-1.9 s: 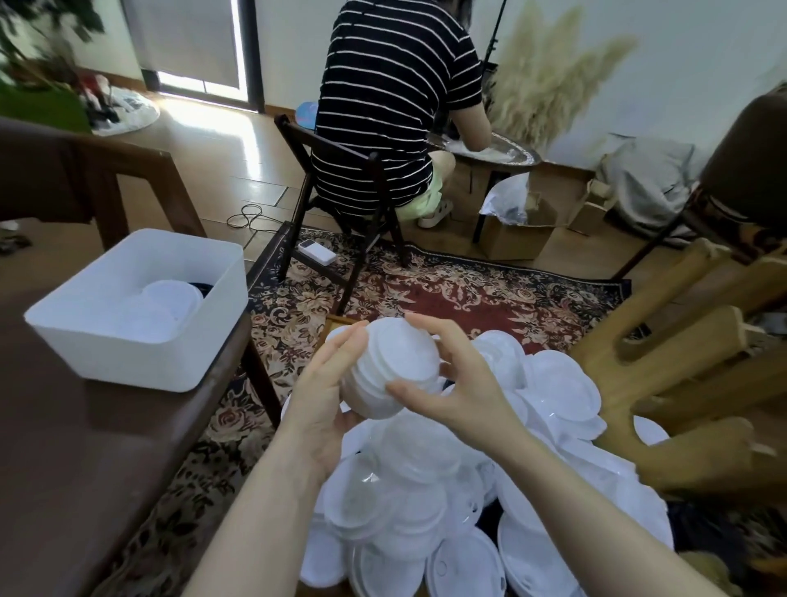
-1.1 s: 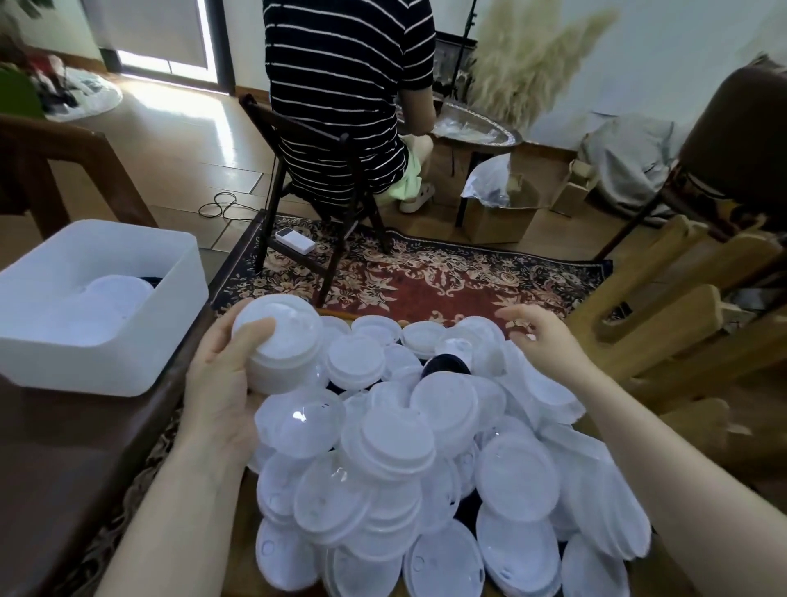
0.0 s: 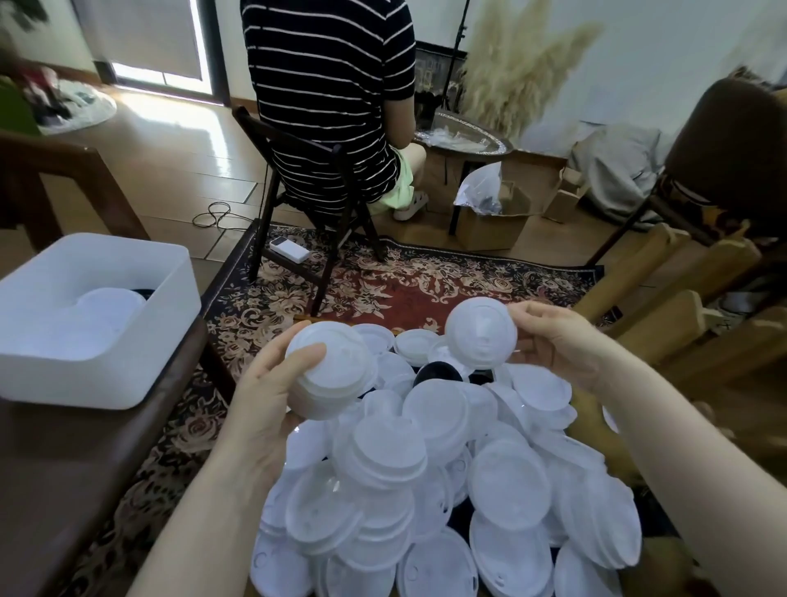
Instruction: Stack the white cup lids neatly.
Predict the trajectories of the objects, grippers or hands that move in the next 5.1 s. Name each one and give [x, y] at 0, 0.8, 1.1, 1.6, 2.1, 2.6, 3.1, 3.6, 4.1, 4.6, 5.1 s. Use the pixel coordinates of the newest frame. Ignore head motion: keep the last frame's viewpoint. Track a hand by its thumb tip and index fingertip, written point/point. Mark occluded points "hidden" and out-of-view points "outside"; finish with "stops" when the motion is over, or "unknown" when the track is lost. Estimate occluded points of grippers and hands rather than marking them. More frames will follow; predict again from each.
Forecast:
tall stack of white cup lids: [328, 369] [327, 382] [331, 371] [297, 364] [314, 369] [338, 385] [325, 381] [279, 409] [248, 366] [245, 356] [257, 360]
white cup lid: [481, 332] [350, 360] [334, 356] [297, 345] [315, 352] hidden hidden hidden hidden hidden hidden
white cup lid: [468, 342] [468, 342] [468, 342] [465, 339] [448, 323] [355, 353] [331, 360] [279, 390] [245, 345] [241, 336] [253, 340]
white cup lid: [418, 345] [418, 345] [418, 345] [418, 345] [418, 345] [418, 345] [418, 345] [418, 345] [418, 345] [415, 344] [415, 299]
left hand: [319, 346]/[313, 318] [311, 331]/[325, 323] [327, 340]/[324, 323] [289, 329]/[282, 319] [295, 334]/[300, 325] [322, 334]/[332, 334] [322, 333]/[333, 339] [274, 374]/[291, 369] [234, 325]/[247, 328] [223, 323]/[241, 319] [236, 322]/[244, 322]
right hand: [504, 314]/[494, 320] [365, 358]/[383, 348] [358, 355]/[372, 346] [471, 341]/[474, 338] [469, 306]/[476, 312] [367, 383]/[373, 349] [328, 401]/[315, 367] [266, 411]/[295, 346] [409, 319]/[401, 300] [421, 350]/[416, 345] [435, 299]/[432, 303]

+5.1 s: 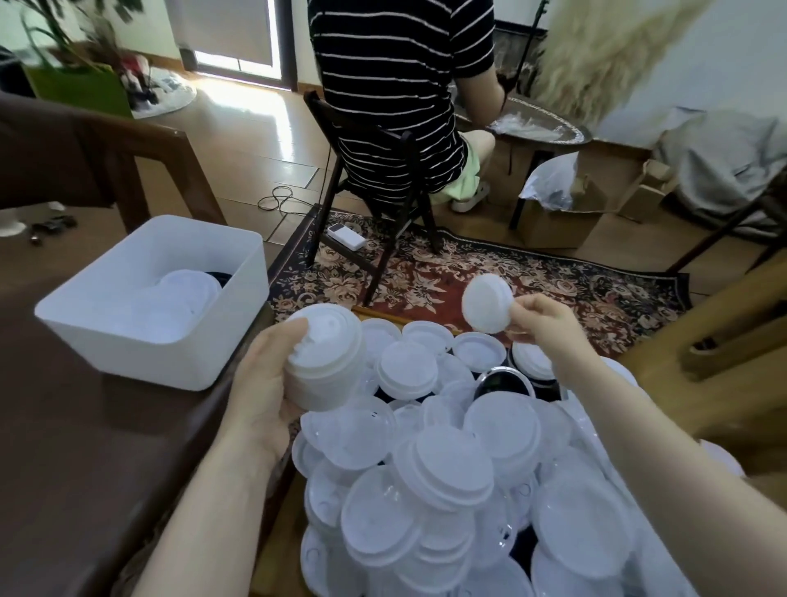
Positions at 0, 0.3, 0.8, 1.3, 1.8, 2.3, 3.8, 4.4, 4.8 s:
tall stack of white cup lids: [325, 357] [358, 379] [394, 393] [424, 393] [425, 368] [420, 362] [464, 528] outside outside
white cup lid: [323, 337] [356, 361] hidden hidden hidden hidden hidden hidden hidden
white cup lid: [487, 303] [421, 341] [415, 357] [422, 369] [419, 349] [413, 349] hidden hidden hidden
white cup lid: [534, 358] [534, 358] [534, 358] [534, 358] [534, 358] [537, 355] [462, 472] [307, 579] [353, 544]
left hand: [306, 316]/[313, 316] [351, 330]/[349, 318] [371, 335]/[388, 325] [415, 355]/[414, 330] [404, 348]/[405, 321] [393, 345]/[404, 323] [426, 433]/[414, 384] [250, 524]/[326, 487] [322, 547]/[335, 445]
right hand: [509, 304]/[506, 309] [452, 361]/[432, 355] [434, 357]/[444, 375] [434, 368]/[443, 364] [548, 354]/[557, 316] [525, 369]/[530, 331] [423, 495]/[438, 391] [336, 564]/[335, 491] [495, 485]/[481, 435]

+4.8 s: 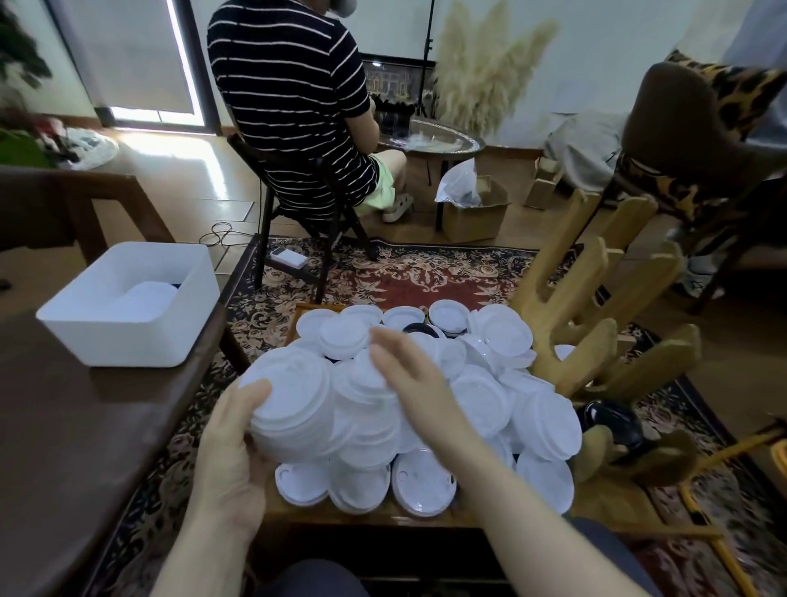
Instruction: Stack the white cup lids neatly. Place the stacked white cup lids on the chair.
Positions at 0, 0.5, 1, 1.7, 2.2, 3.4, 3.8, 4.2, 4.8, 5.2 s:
tall stack of white cup lids: [289, 404] [308, 385] [314, 390] [217, 403] [70, 435] [87, 384] [82, 379] stops
white cup lid: [287, 384] [310, 344] [319, 350] [194, 379] hidden hidden hidden hidden hidden hidden
left hand: [267, 384]/[277, 359] [292, 356]/[289, 340] [300, 367]/[298, 347] [177, 381]/[187, 360] outside/[38, 399] [15, 380]/outside [131, 394]/[98, 348] [389, 474]/[375, 423] [443, 579]/[439, 550] [448, 505]/[451, 475]
right hand: [371, 346]/[364, 327] [451, 356]/[443, 338] [477, 343]/[471, 341] [358, 355]/[347, 336] [61, 415]/[90, 399] [75, 390]/[96, 357] [169, 416]/[172, 357] [431, 478]/[421, 421] [482, 576]/[470, 543] [507, 538]/[491, 512]

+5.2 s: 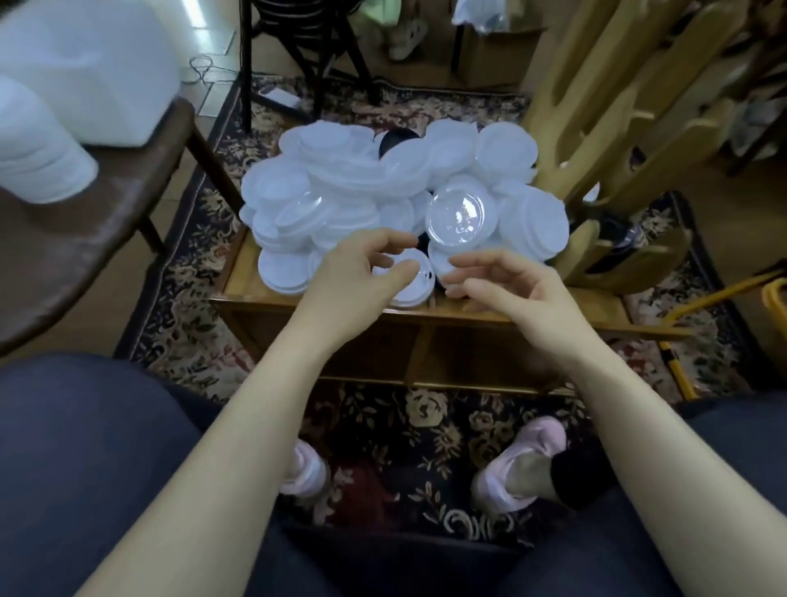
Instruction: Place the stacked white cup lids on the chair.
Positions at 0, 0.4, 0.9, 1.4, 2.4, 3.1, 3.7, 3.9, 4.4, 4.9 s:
short stack of white cup lids: [539, 223] [539, 223] [538, 222] [554, 204] [477, 200] [460, 295] [435, 236] [437, 234] [432, 204] [440, 214]
few nested white cup lids: hidden hidden hidden [529, 219] [529, 219] [529, 219] [527, 244] [535, 229] [472, 189] [465, 199]
left hand: [413, 257]/[419, 236] [388, 179]/[395, 161] [429, 193]/[441, 178] [437, 220]/[448, 212] [468, 201]/[467, 178] [464, 274]/[469, 278] [430, 225]/[432, 228] [434, 223]/[435, 227] [425, 192]/[440, 199] [444, 203]/[448, 210]
right hand: [467, 283]/[454, 263] [515, 200]/[511, 166] [523, 254]/[530, 169] [533, 243]/[546, 160] [466, 233]/[492, 160] [458, 267]/[437, 245] [502, 269]/[527, 192] [503, 254]/[529, 188] [462, 235]/[481, 161] [452, 241]/[457, 167]

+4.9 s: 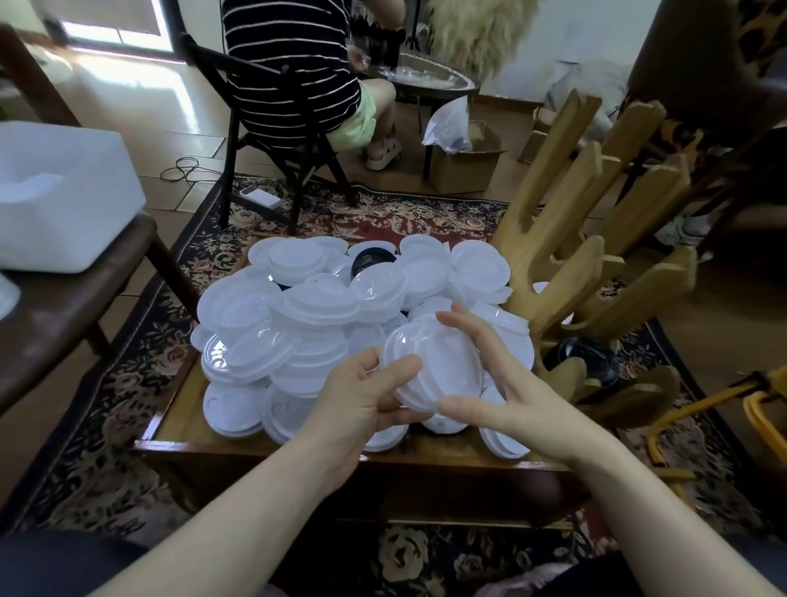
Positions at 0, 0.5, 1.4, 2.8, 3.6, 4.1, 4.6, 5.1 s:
short stack of white cup lids: [416, 366] [421, 371] [426, 388] [401, 376] [414, 393] [366, 374] [378, 380] [393, 371]
few nested white cup lids: [444, 361] [445, 369] [430, 382] hidden hidden hidden hidden hidden
few nested white cup lids: hidden hidden hidden [430, 361] [417, 387] [369, 367] [381, 374] hidden
few nested white cup lids: hidden hidden hidden hidden hidden [437, 367] [470, 326] [420, 349]
left hand: [420, 359]/[425, 354] [405, 347]/[423, 362] [407, 377]/[414, 375] [381, 340]/[408, 343] [413, 377]/[413, 361] [364, 358]/[364, 352] [379, 366]/[377, 357] [376, 339]/[393, 341]
right hand: [430, 404]/[433, 316] [448, 410]/[439, 325] [434, 421]/[435, 324] [420, 401]/[420, 314] [419, 439]/[416, 334] [426, 398]/[435, 316] [446, 351]/[482, 274] [422, 396]/[435, 318]

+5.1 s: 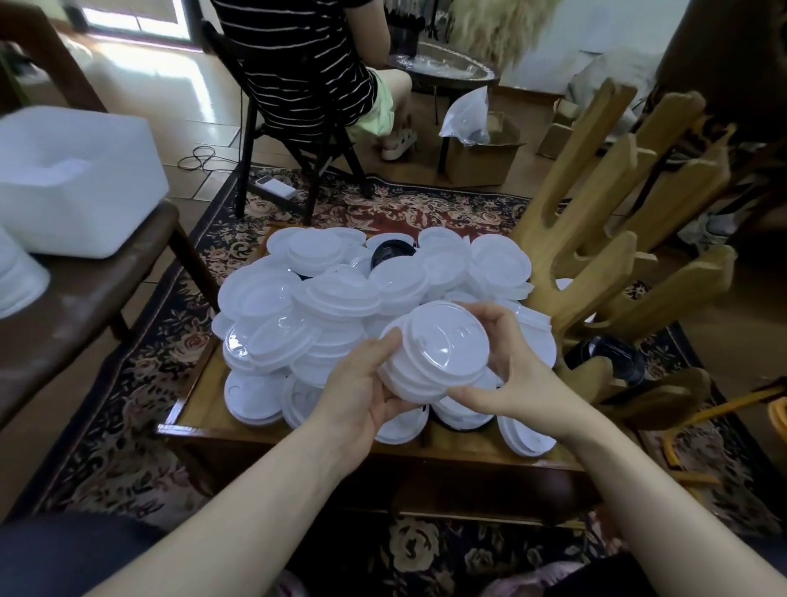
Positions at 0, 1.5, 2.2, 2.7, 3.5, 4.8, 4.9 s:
short stack of white cup lids: [414, 364] [392, 351] [411, 362] [426, 375] [443, 374] [420, 375] [421, 375]
few nested white cup lids: [445, 343] [395, 344] [412, 355] hidden hidden hidden hidden
few nested white cup lids: [462, 407] [460, 379] [481, 324] [453, 353] [462, 368] [442, 372] [442, 372]
left hand: [399, 331]/[414, 335] [389, 331]/[384, 322] [408, 339]/[406, 334] [422, 340]/[428, 344] [444, 354]/[438, 355] [413, 360]/[409, 337] [413, 362]/[406, 336]
right hand: [446, 390]/[459, 313] [438, 413]/[447, 325] [496, 311]/[467, 317] [447, 354]/[445, 309] [409, 400]/[457, 332] [512, 437]/[530, 373] [510, 434]/[534, 375]

